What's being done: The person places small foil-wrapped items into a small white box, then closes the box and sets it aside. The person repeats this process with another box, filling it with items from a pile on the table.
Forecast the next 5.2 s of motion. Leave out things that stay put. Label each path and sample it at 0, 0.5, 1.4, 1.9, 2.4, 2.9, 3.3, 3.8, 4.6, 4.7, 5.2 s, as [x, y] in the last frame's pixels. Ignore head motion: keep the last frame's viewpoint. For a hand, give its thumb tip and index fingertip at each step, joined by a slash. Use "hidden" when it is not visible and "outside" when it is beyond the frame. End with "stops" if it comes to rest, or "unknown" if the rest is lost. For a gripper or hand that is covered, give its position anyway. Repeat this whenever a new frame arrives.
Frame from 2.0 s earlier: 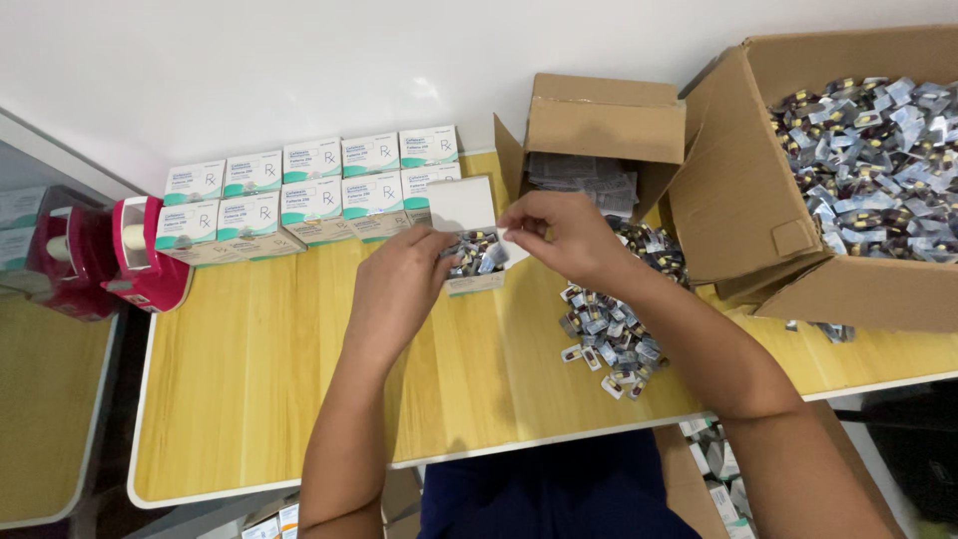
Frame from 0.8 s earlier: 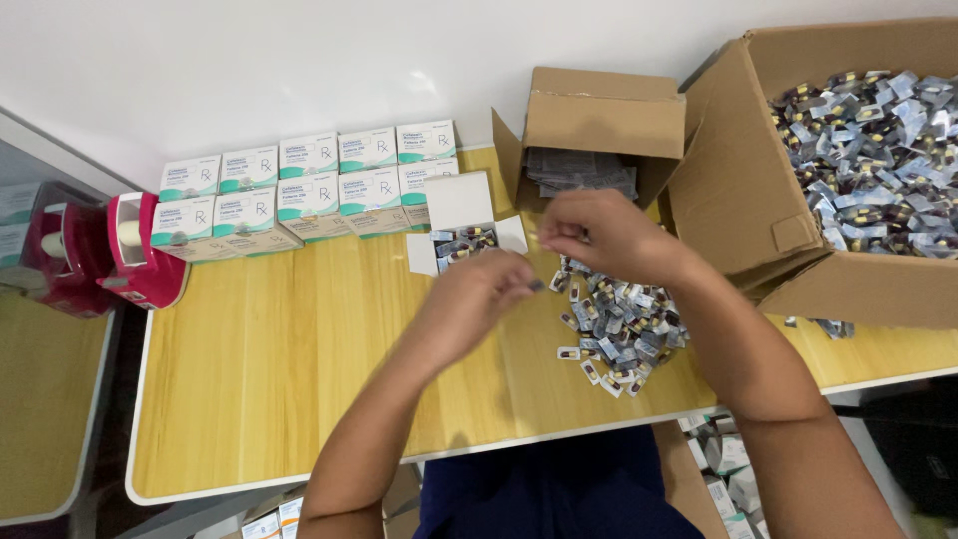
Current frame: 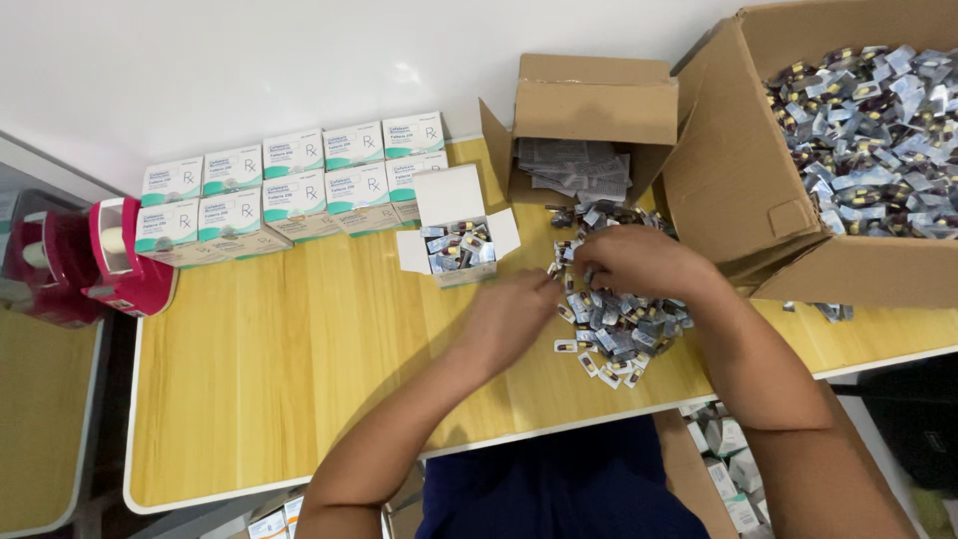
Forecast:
small white and teal medicine box: [460, 247] [460, 247] [457, 246] [456, 249] [474, 248] stops
left hand: [548, 312]/[551, 299] [542, 313]/[537, 306] [446, 248]/[442, 239] [413, 248]/[397, 223] [425, 245]/[421, 226] [434, 245]/[431, 229] [436, 242]/[434, 231] [474, 251]/[443, 208] [456, 255]/[471, 231] [461, 251]/[469, 229] [474, 265]/[472, 243]
right hand: [597, 286]/[584, 274] [577, 274]/[568, 262] [503, 307]/[493, 300] [496, 217]/[495, 184] [519, 226]/[521, 214] [527, 230]/[533, 225] [531, 221]/[530, 213] [506, 248]/[504, 191] [503, 266]/[489, 252] [503, 267]/[489, 253] [503, 288]/[500, 268]

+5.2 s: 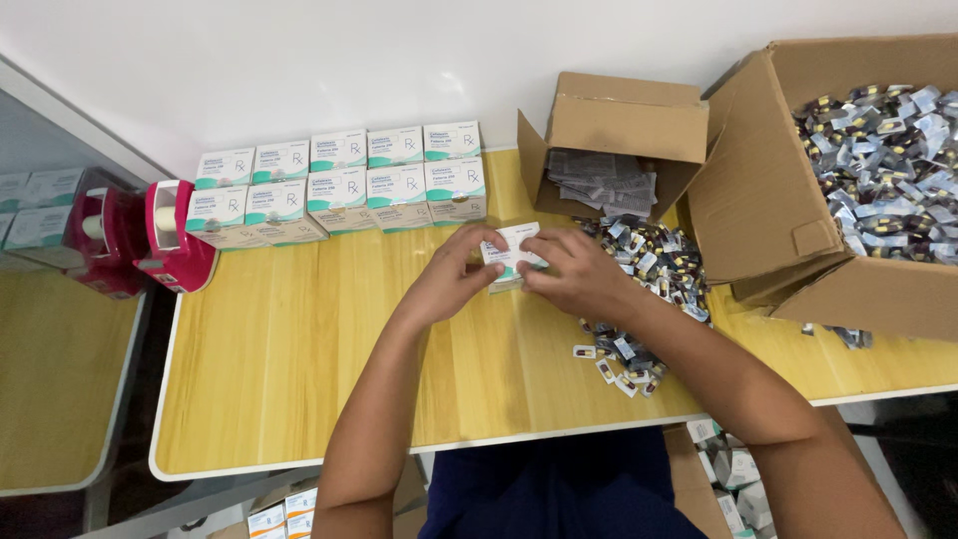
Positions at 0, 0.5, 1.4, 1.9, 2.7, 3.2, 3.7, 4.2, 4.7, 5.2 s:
small white and teal medicine box: [510, 255] [512, 254] [513, 256] [288, 310] [67, 339] hidden hidden hidden hidden hidden
small white and teal medicine box: hidden hidden hidden hidden hidden hidden [470, 151] [470, 151] [453, 214] [415, 452]
left hand: [504, 268]/[503, 247] [508, 288]/[503, 263] [515, 278]/[502, 271] [329, 334]/[321, 318] [100, 370]/[87, 351] [234, 523]/[160, 522] [399, 331]/[377, 300] [414, 354]/[393, 319] [428, 352]/[400, 314] [478, 413]/[408, 353]
right hand: [530, 292]/[528, 272] [522, 285]/[519, 277] [540, 274]/[552, 265] [381, 303]/[343, 287] [202, 364]/[125, 348] [261, 357]/[183, 369] [451, 215]/[444, 201] [486, 137]/[485, 118] [488, 241]/[479, 230] [517, 430]/[521, 433]

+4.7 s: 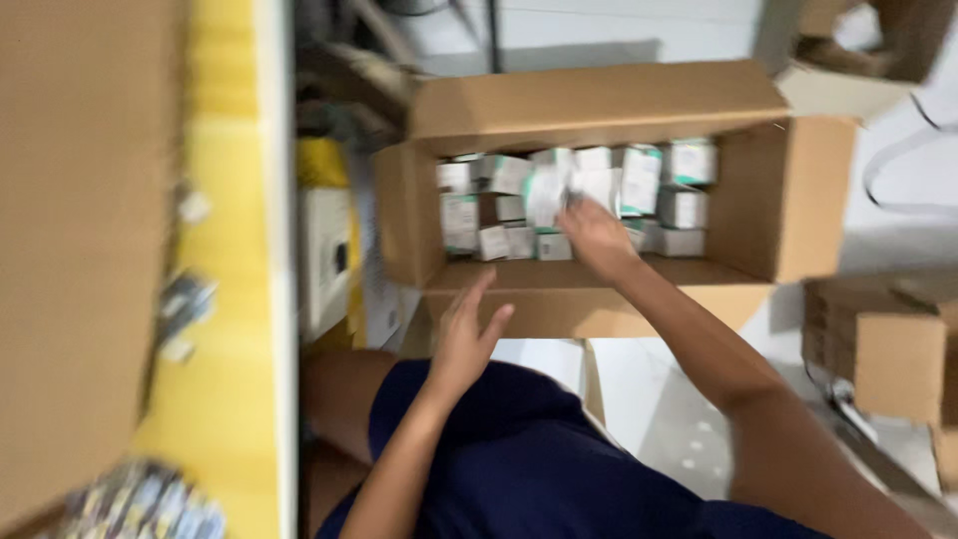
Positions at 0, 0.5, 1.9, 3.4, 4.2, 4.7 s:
small white and teal medicine box: [551, 192] [561, 325] [602, 276] [644, 298] [678, 317] [649, 299]
left hand: [511, 311]/[489, 272] [577, 350]/[522, 281] [579, 290]/[543, 251] [612, 291]/[605, 253] [631, 329]/[618, 261] [608, 301]/[598, 259]
right hand: [569, 231]/[563, 220] [612, 372]/[616, 376] [666, 199]/[669, 169] [665, 279]/[653, 289] [645, 313]/[643, 305] [630, 287]/[634, 281]

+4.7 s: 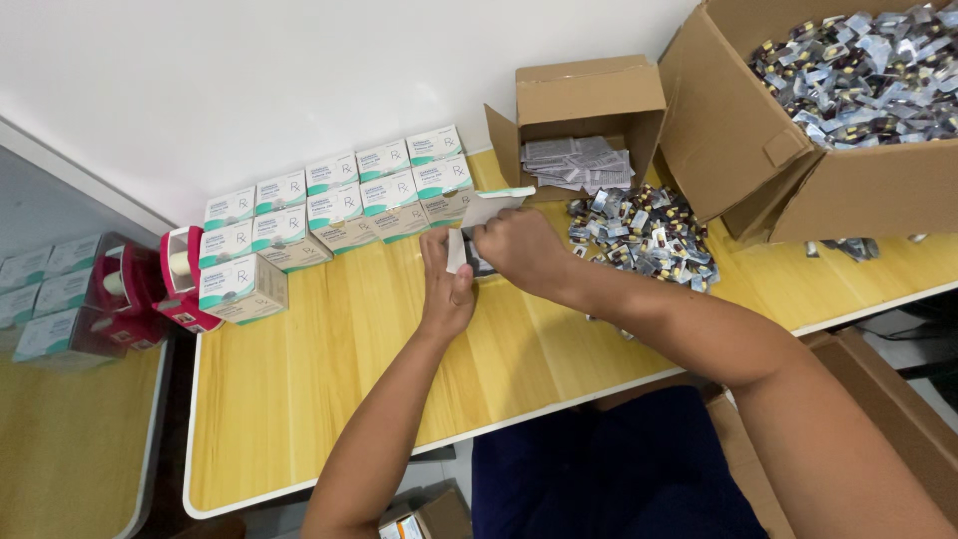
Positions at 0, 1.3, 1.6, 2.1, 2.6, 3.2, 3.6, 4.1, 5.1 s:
pile of foil-wrapped capsules: [641, 240] [641, 240] [641, 240] [641, 240] [641, 240] [641, 240] [641, 240] [641, 240] [652, 278]
left hand: [464, 264]/[456, 231] [474, 250]/[447, 223] [468, 246]/[448, 232] [504, 261]/[464, 238] [503, 263]/[461, 225] [494, 252]/[437, 216] [494, 266]/[445, 217] [586, 317]/[579, 278] [631, 263]/[600, 221]
right hand: [491, 245]/[493, 239] [527, 237]/[510, 217] [524, 228]/[531, 215] [524, 232]/[497, 189] [504, 225]/[497, 215] [513, 190]/[516, 170] [604, 172]/[600, 156] [638, 218]/[599, 187] [596, 207]/[590, 204]

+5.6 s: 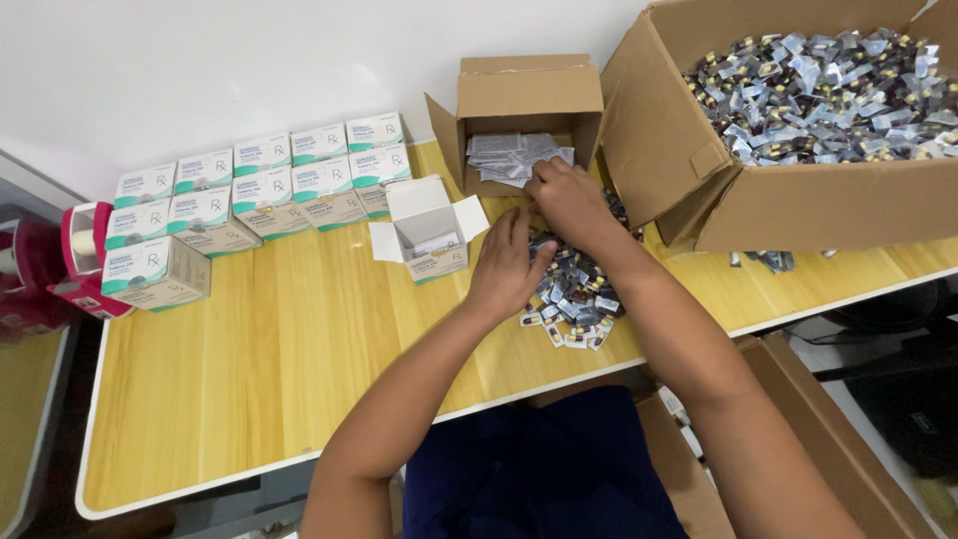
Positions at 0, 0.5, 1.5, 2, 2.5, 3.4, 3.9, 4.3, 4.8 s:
pile of foil-wrapped capsules: [576, 281] [573, 279] [578, 263] [591, 266] [583, 277] [535, 275] stops
left hand: [553, 246]/[527, 208] [516, 211]/[500, 187] [581, 214]/[579, 183] [605, 370]/[563, 263] [610, 343]/[558, 247] [525, 330]/[525, 320] [520, 326]/[517, 303] [520, 317]/[514, 315] [466, 268]/[460, 256]
right hand: [536, 207]/[533, 195] [533, 220]/[536, 201] [757, 258]/[766, 245] [612, 277]/[632, 216] [570, 253]/[572, 217] [533, 253]/[523, 242] [505, 211]/[498, 196] [460, 219]/[453, 203] [496, 241]/[488, 235]

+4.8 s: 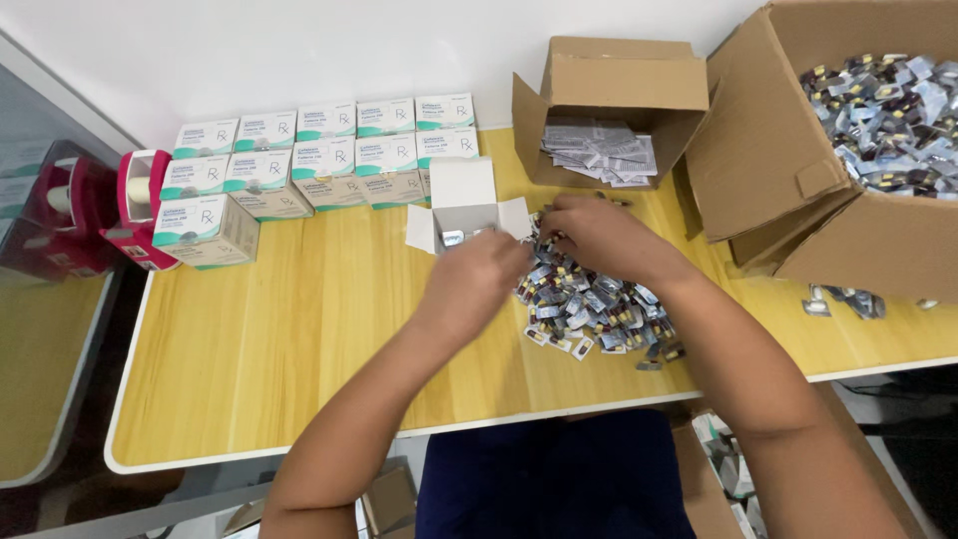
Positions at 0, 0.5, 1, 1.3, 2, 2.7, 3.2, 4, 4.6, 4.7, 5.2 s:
left hand: [528, 271]/[523, 258] [544, 333]/[536, 317] [536, 315]/[539, 311] [506, 268]/[506, 263] [514, 345]/[513, 336] [460, 285]/[461, 286] [465, 253]/[460, 230] [556, 335]/[552, 323] [505, 264]/[510, 246] [523, 276]/[522, 266] [525, 304]/[528, 292]
right hand: [558, 246]/[549, 239] [547, 212]/[546, 198] [572, 293]/[563, 280] [577, 310]/[569, 295] [540, 234]/[538, 221] [510, 306]/[509, 300] [545, 277]/[544, 274] [553, 242]/[557, 235] [583, 260]/[584, 255] [583, 270]/[586, 268] [569, 281]/[572, 276]

